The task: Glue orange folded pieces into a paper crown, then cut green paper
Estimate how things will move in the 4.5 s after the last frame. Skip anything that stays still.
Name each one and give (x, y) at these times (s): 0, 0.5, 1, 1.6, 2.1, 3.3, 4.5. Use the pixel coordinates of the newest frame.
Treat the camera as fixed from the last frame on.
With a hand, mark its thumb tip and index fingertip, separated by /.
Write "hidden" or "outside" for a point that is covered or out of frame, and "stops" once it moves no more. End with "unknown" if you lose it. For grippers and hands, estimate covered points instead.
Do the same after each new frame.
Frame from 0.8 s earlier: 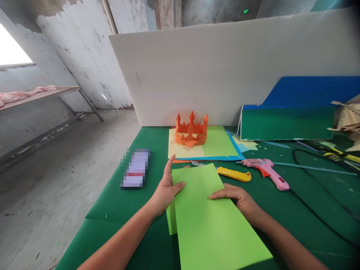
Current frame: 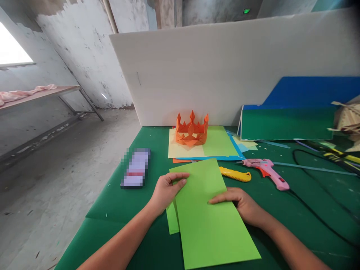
light green paper sheet: (209, 216) (204, 193) (213, 191) (212, 195) (210, 196) (197, 199) (202, 200)
left hand: (188, 180)/(189, 175) (195, 187)/(192, 191) (202, 190)/(194, 183) (199, 187)/(193, 181) (192, 183)/(192, 180) (187, 191)/(189, 183) (183, 192)/(192, 185)
right hand: (217, 212)/(209, 204) (217, 193)/(216, 195) (216, 195)/(212, 180) (213, 195)/(207, 189) (212, 196)/(206, 185) (207, 207)/(196, 203) (211, 206)/(221, 205)

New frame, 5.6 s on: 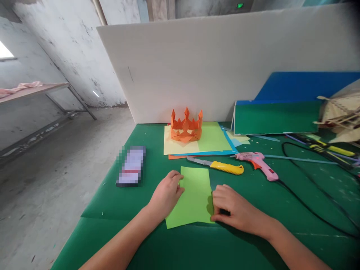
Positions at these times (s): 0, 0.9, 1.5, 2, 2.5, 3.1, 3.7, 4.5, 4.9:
light green paper sheet: (196, 195) (200, 186) (210, 191) (198, 187) (191, 186) (191, 195) (193, 196) (193, 196) (194, 199)
yellow utility knife: (217, 166) (225, 165) (232, 166) (234, 183) (222, 185) (222, 188) (223, 185) (226, 183) (227, 184)
left hand: (180, 187)/(185, 180) (182, 193)/(177, 193) (185, 197)/(174, 193) (176, 183)/(173, 182) (194, 190)/(196, 171) (200, 198)/(198, 178) (201, 201)/(198, 179) (199, 203)/(198, 179) (202, 204)/(202, 180)
right hand: (211, 222)/(221, 218) (236, 172)/(228, 161) (243, 173)/(231, 163) (248, 183)/(230, 176) (237, 188)/(219, 179) (231, 190)/(216, 183) (231, 188)/(218, 183) (234, 186)/(220, 179) (237, 186)/(223, 179)

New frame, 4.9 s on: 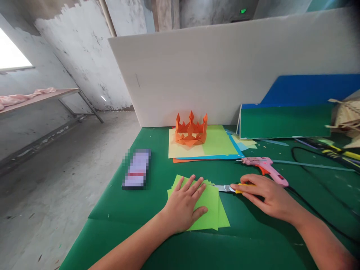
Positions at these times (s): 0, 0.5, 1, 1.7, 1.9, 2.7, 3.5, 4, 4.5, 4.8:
stack of small green papers: (223, 217) (223, 217) (223, 217) (223, 217) (223, 217) (223, 217) (210, 211) (202, 204) (203, 205) (207, 184)
yellow utility knife: (235, 189) (230, 190) (230, 187) (220, 182) (213, 180) (223, 164) (235, 169) stops
left hand: (209, 210)/(208, 185) (207, 204)/(202, 182) (206, 205)/(203, 182) (205, 204)/(200, 182) (205, 205)/(200, 182) (205, 205)/(199, 181) (212, 237)/(201, 182) (212, 235)/(199, 182) (213, 237)/(199, 181) (196, 186)/(177, 159)
right hand: (245, 192)/(230, 184) (238, 194)/(223, 187) (238, 191)/(224, 184) (225, 186)/(213, 181) (217, 184)/(207, 180) (226, 170)/(221, 161) (206, 196)/(204, 173) (206, 200)/(205, 170) (213, 194)/(208, 169) (227, 180)/(232, 160)

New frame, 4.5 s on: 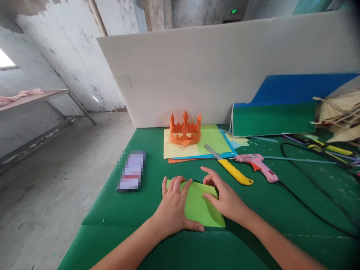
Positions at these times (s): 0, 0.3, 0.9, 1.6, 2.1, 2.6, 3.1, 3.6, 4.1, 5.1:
stack of small green papers: (197, 204) (200, 183) (197, 177) (192, 181) (199, 207) (194, 196) (199, 189) (200, 204) (204, 208) (210, 209)
left hand: (207, 235)/(193, 181) (189, 186)/(170, 161) (179, 181)/(180, 173) (176, 180)/(176, 175) (182, 189)/(176, 170) (181, 185)/(183, 182) (185, 190)/(186, 186) (185, 192)/(191, 193) (187, 189)/(192, 183) (191, 214)/(194, 213)
right hand: (207, 193)/(201, 169) (219, 179)/(224, 159) (214, 178)/(212, 163) (208, 184)/(202, 173) (208, 193)/(212, 190) (207, 198)/(209, 198) (210, 194)/(204, 191) (211, 189)/(204, 183) (206, 191)/(203, 190) (213, 194)/(218, 199)

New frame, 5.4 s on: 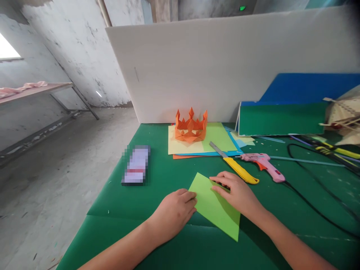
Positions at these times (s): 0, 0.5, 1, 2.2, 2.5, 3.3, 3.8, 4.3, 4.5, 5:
stack of small green papers: (215, 205) (214, 205) (214, 208) (209, 213) (209, 214) (212, 217) stops
left hand: (197, 208)/(200, 207) (197, 210)/(195, 212) (198, 209)/(196, 213) (198, 210)/(200, 197) (199, 210)/(201, 199) (200, 212)/(203, 198) (198, 210)/(202, 199) (197, 210)/(202, 198) (196, 209)/(200, 197) (195, 208)/(199, 198)
right hand: (213, 185)/(209, 180) (211, 187)/(205, 178) (211, 185)/(209, 184) (218, 178)/(214, 175) (220, 176)/(216, 174) (214, 190)/(203, 188) (212, 197)/(199, 196) (213, 200)/(200, 198) stops

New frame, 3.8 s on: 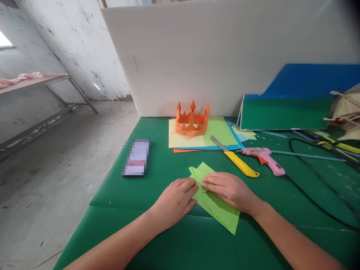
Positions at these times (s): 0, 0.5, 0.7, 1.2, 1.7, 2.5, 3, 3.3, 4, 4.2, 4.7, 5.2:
right hand: (212, 188)/(200, 187) (213, 191)/(200, 190) (214, 192)/(201, 191) (214, 194)/(202, 192) stops

